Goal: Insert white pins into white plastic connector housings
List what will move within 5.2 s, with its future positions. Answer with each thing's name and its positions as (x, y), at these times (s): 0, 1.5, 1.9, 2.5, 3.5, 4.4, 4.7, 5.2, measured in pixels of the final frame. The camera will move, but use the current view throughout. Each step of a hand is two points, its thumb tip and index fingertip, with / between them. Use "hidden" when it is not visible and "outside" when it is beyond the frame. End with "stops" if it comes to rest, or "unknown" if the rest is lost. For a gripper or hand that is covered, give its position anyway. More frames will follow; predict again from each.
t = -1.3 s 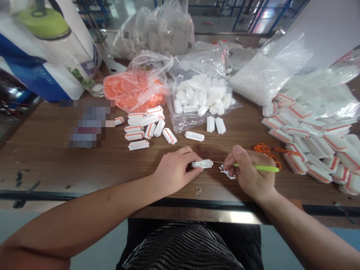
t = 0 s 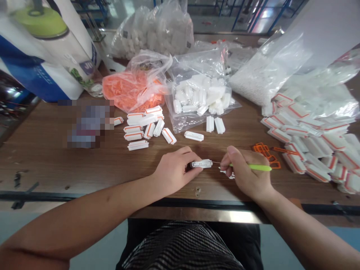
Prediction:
green-handled pick tool: (250, 167) (253, 167) (250, 169) (256, 168) (239, 168) (237, 169) (254, 144) (243, 141)
white connector housing: (202, 164) (201, 164) (202, 163) (202, 164) (202, 164) (201, 163) (201, 163) (196, 158)
right hand: (228, 147)/(223, 169) (230, 147)/(226, 171) (224, 150)/(223, 173) (229, 148)/(225, 171) (217, 152)/(213, 172) (218, 151)/(213, 171) (239, 138)/(239, 145) (276, 139)/(270, 138)

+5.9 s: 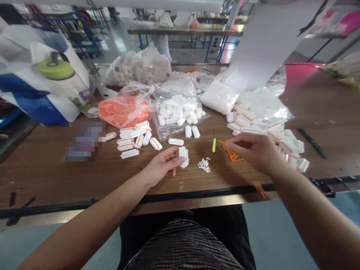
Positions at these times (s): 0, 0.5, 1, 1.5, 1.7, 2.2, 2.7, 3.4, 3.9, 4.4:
orange rubber seal ring: (224, 145) (186, 154) (187, 156) (188, 157) (187, 157) (187, 162) (188, 162) (186, 162) (188, 163) (182, 157)
left hand: (185, 159)/(187, 155) (188, 165)/(187, 157) (188, 166)/(187, 157) (188, 167)/(188, 159) (189, 167)/(188, 159) (187, 167)/(187, 159) (188, 169)/(187, 161) (188, 168)/(189, 160) (187, 168)/(192, 160) (184, 161)/(187, 156)
right hand: (225, 145)/(226, 147) (190, 159)/(187, 161) (190, 160)/(188, 166) (188, 160)/(188, 163) (188, 161)/(186, 163) (189, 162)/(186, 163) (189, 160)/(188, 162) (187, 164)/(184, 159) (186, 161)/(187, 162) (186, 162)/(186, 163)

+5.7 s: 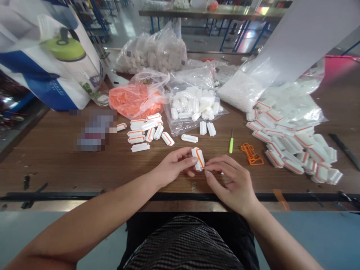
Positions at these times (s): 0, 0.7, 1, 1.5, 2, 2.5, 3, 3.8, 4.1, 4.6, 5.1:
white connector housing: (198, 158) (198, 156) (198, 155) (194, 153) (197, 157) (200, 160) (202, 166) (179, 138) (145, 126) (147, 130) (147, 132)
orange rubber seal ring: (199, 157) (199, 156) (198, 153) (194, 154) (197, 157) (199, 160) (202, 163) (179, 138) hidden hidden hidden
white connector housing: (211, 129) (211, 129) (211, 129) (211, 129) (211, 129) (211, 129) (211, 129) (211, 129) (211, 129) (213, 130) (204, 161)
left hand: (200, 160)/(202, 156) (200, 160)/(200, 153) (200, 160)/(199, 152) (195, 153)/(198, 148) (198, 157)/(202, 148) (200, 162)/(205, 152) (201, 171)/(210, 158) (180, 144)/(183, 127) (145, 130)/(146, 116) (148, 131)/(146, 120) (201, 175)/(204, 152)
right hand: (207, 170)/(204, 172) (205, 170)/(201, 167) (206, 168)/(198, 163) (208, 168)/(200, 165) (205, 165)/(201, 163) (205, 166)/(201, 167) (207, 165)/(201, 166) (207, 167)/(203, 154) (234, 143)/(231, 142) (216, 134)/(214, 123) (209, 160)/(202, 162)

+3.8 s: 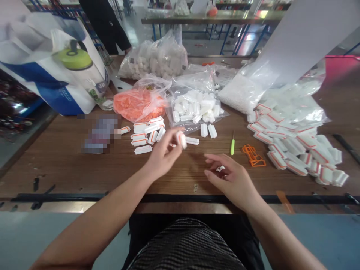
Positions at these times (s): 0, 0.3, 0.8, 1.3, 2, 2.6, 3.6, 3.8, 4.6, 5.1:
white connector housing: (181, 140) (148, 129) (150, 133) stops
white connector housing: (212, 131) (212, 131) (214, 132) (206, 162) (198, 173) (199, 169) (201, 170) (201, 170) (202, 170) (196, 170)
left hand: (182, 146)/(184, 130) (148, 133)/(149, 119) (151, 134)/(149, 123) (203, 176)/(205, 154) (200, 178)/(199, 171) (197, 172)/(199, 168) (197, 173)/(199, 169) (197, 173)/(199, 169) (198, 175)/(198, 169) (197, 175)/(195, 171)
right hand: (208, 168)/(205, 156) (235, 145)/(232, 144) (217, 136)/(215, 125) (210, 162)/(204, 163) (249, 156)/(251, 156) (262, 153)/(258, 154) (234, 159)/(230, 163) (229, 161)/(228, 165) (228, 163)/(229, 168) (199, 168)/(201, 173)

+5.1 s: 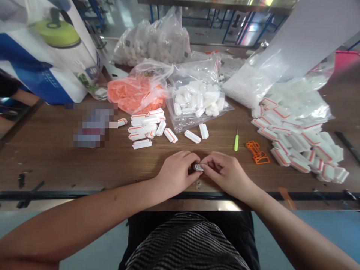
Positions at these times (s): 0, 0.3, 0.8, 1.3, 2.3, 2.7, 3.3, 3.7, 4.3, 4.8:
left hand: (199, 171)/(197, 168) (199, 172)/(199, 161) stops
right hand: (202, 165)/(204, 169) (202, 164)/(203, 169) (204, 170)/(200, 171) (231, 154)/(228, 156) (233, 159)/(233, 163) (237, 159)/(235, 162) (218, 164)/(217, 169) (201, 167)/(201, 171) (213, 164)/(208, 166) (225, 156)/(224, 160)

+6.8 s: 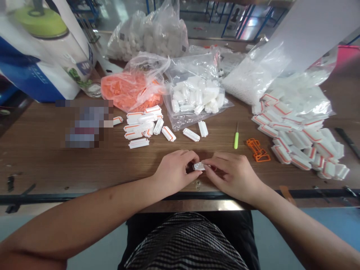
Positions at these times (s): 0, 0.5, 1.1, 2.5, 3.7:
right hand: (206, 166)/(203, 169) (205, 170)/(200, 169) (222, 161)/(215, 160) (236, 159)/(233, 161) (201, 166)/(201, 172)

